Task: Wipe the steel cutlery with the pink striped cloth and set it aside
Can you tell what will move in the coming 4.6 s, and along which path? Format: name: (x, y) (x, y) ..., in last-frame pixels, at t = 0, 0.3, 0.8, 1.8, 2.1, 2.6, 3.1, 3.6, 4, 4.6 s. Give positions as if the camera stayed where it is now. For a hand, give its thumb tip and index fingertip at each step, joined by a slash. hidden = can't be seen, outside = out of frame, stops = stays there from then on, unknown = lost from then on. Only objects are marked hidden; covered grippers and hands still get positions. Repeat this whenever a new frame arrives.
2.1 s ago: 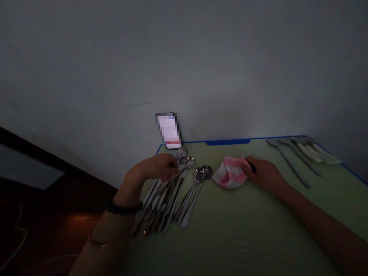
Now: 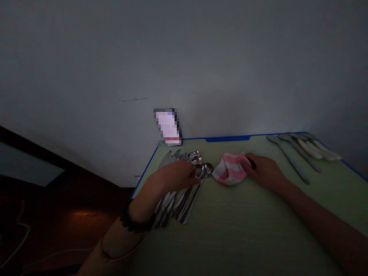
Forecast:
pink striped cloth: (231, 169) (231, 168) (242, 156) (243, 157) (252, 151) (255, 146) (233, 161) (239, 150) (238, 167) (236, 163)
round steel spoon: (197, 190) (199, 185) (208, 171) (222, 165) (227, 163) (226, 166) (228, 175) (232, 172) (235, 176) (232, 175)
left hand: (198, 181)/(191, 182) (202, 192)/(199, 189) (209, 172)/(209, 174) unknown
right hand: (243, 163)/(245, 165) (244, 161)/(246, 164) (257, 149)/(256, 152) (260, 144)/(256, 149) (268, 140)/(262, 142) (264, 145)/(255, 142) (241, 156)/(239, 153) (244, 154)/(242, 146) (243, 153)/(245, 163) (242, 156)/(239, 158)

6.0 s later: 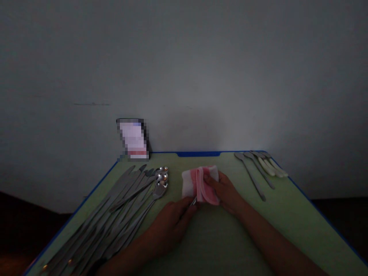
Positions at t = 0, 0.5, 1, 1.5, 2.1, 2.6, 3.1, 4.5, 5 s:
pink striped cloth: (201, 184) (200, 184) (207, 179) (204, 179) (206, 181) (205, 181) (211, 177) (210, 178) (214, 177)
round steel spoon: (195, 200) (194, 200) (201, 197) (196, 197) (198, 199) (197, 200) (203, 199) (200, 203) (205, 196)
left hand: (197, 208)/(198, 215) (197, 208)/(198, 215) (196, 214)/(198, 219) (195, 205)/(199, 208) (197, 210)/(199, 216) (197, 210)/(200, 214) (201, 218)/(194, 232) (196, 228)/(191, 240) (201, 215)/(196, 230)
right hand: (206, 177)/(203, 179) (206, 177)/(203, 178) (216, 169)/(212, 182) (210, 172)/(209, 169) (213, 171)/(211, 179) (211, 174)/(207, 176) (222, 165)/(215, 176) (217, 169)/(213, 176) (220, 167)/(216, 172)

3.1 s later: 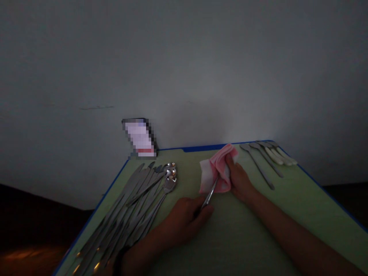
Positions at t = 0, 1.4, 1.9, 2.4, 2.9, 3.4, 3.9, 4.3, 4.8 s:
pink striped cloth: (218, 169) (216, 170) (221, 168) (211, 174) (214, 174) (208, 173) (203, 173) stops
round steel spoon: (212, 190) (209, 194) (213, 187) (214, 177) (216, 177) (211, 177) (207, 172) stops
left hand: (211, 208)/(205, 220) (207, 217)/(203, 227) (210, 204)/(207, 218) (207, 198)/(207, 210) (209, 201)/(204, 215) (209, 200)/(208, 213) (205, 194)/(206, 205) (204, 193)/(203, 207) (200, 190)/(199, 204)
right hand: (228, 157)/(222, 167) (224, 160)/(220, 168) (226, 158)/(223, 164) (218, 169)/(210, 183) (222, 166)/(216, 179) (214, 169)/(211, 181) (201, 185)/(203, 185) (203, 180)/(207, 188) (202, 181)/(204, 191)

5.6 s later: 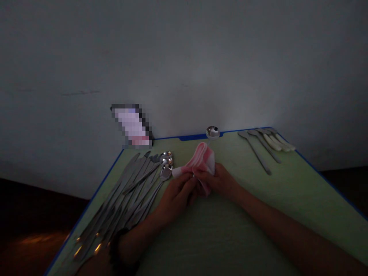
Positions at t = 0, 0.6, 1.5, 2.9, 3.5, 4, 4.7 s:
pink striped cloth: (198, 164) (198, 164) (197, 164) (220, 140) (212, 147) (216, 144) (206, 157)
round steel spoon: (202, 162) (204, 159) (201, 163) (209, 167) (205, 168) stops
left hand: (196, 180)/(196, 194) (197, 179)/(198, 194) (198, 180)/(198, 200) (199, 181)/(198, 204) (200, 179)/(203, 197) (197, 177)/(205, 180) (199, 179)/(203, 183)
right hand: (197, 174)/(201, 179) (197, 175)/(198, 178) (196, 174)/(196, 177) (220, 136)/(219, 142) (215, 142)/(213, 142) (235, 136)/(222, 135) (210, 151)/(205, 156)

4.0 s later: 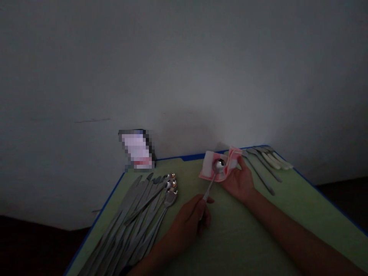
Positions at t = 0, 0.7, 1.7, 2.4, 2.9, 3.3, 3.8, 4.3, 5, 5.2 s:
pink striped cloth: (220, 165) (212, 179) (212, 182) (226, 167) (217, 180) (220, 173) (218, 179) (212, 180) (205, 185) (202, 185)
round steel spoon: (210, 186) (210, 188) (210, 192) (216, 191) (214, 194) (213, 194) (212, 194) (209, 194) (207, 180) (205, 179)
left hand: (205, 201)/(212, 203) (206, 203)/(210, 206) (207, 204)/(211, 208) (209, 207)/(213, 217) (208, 209)/(212, 215) (209, 208)/(211, 215) (208, 209)/(212, 215) (212, 214)/(214, 217) (208, 203)/(209, 223) (209, 202)/(209, 224)
right hand: (237, 156)/(225, 156) (215, 173)/(210, 178) (217, 176)/(209, 182) (229, 164)/(227, 178) (225, 172)/(214, 180) (222, 167)/(219, 172) (224, 171)/(217, 179) (219, 176)/(211, 185) (205, 189)/(205, 196) (204, 188)/(204, 197)

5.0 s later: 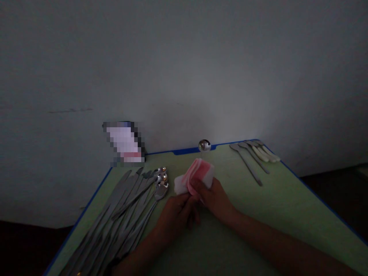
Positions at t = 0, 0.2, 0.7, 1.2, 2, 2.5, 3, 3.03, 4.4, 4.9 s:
pink striped cloth: (195, 178) (193, 178) (197, 177) (206, 170) (203, 171) (209, 167) (206, 169) (206, 169) (193, 185) (199, 181)
round steel spoon: (198, 173) (196, 172) (198, 180) (205, 192) (204, 195) (205, 190) (202, 188) (203, 188) (199, 177) (221, 155)
left hand: (198, 195)/(199, 215) (199, 194)/(198, 216) (205, 205)/(199, 221) (208, 215)/(199, 230) (205, 209)/(200, 224) (205, 207)/(200, 223) (201, 206)/(200, 218) (201, 206)/(200, 219) (198, 197)/(199, 208) (202, 200)/(204, 214)
right hand: (195, 182)/(195, 189) (194, 181)/(194, 190) (202, 172)/(198, 181) (211, 162)/(206, 166) (207, 167)/(203, 171) (213, 159)/(213, 173) (209, 164)/(206, 161) (209, 163)/(206, 163) (202, 173)/(194, 172) (221, 148)/(214, 154)

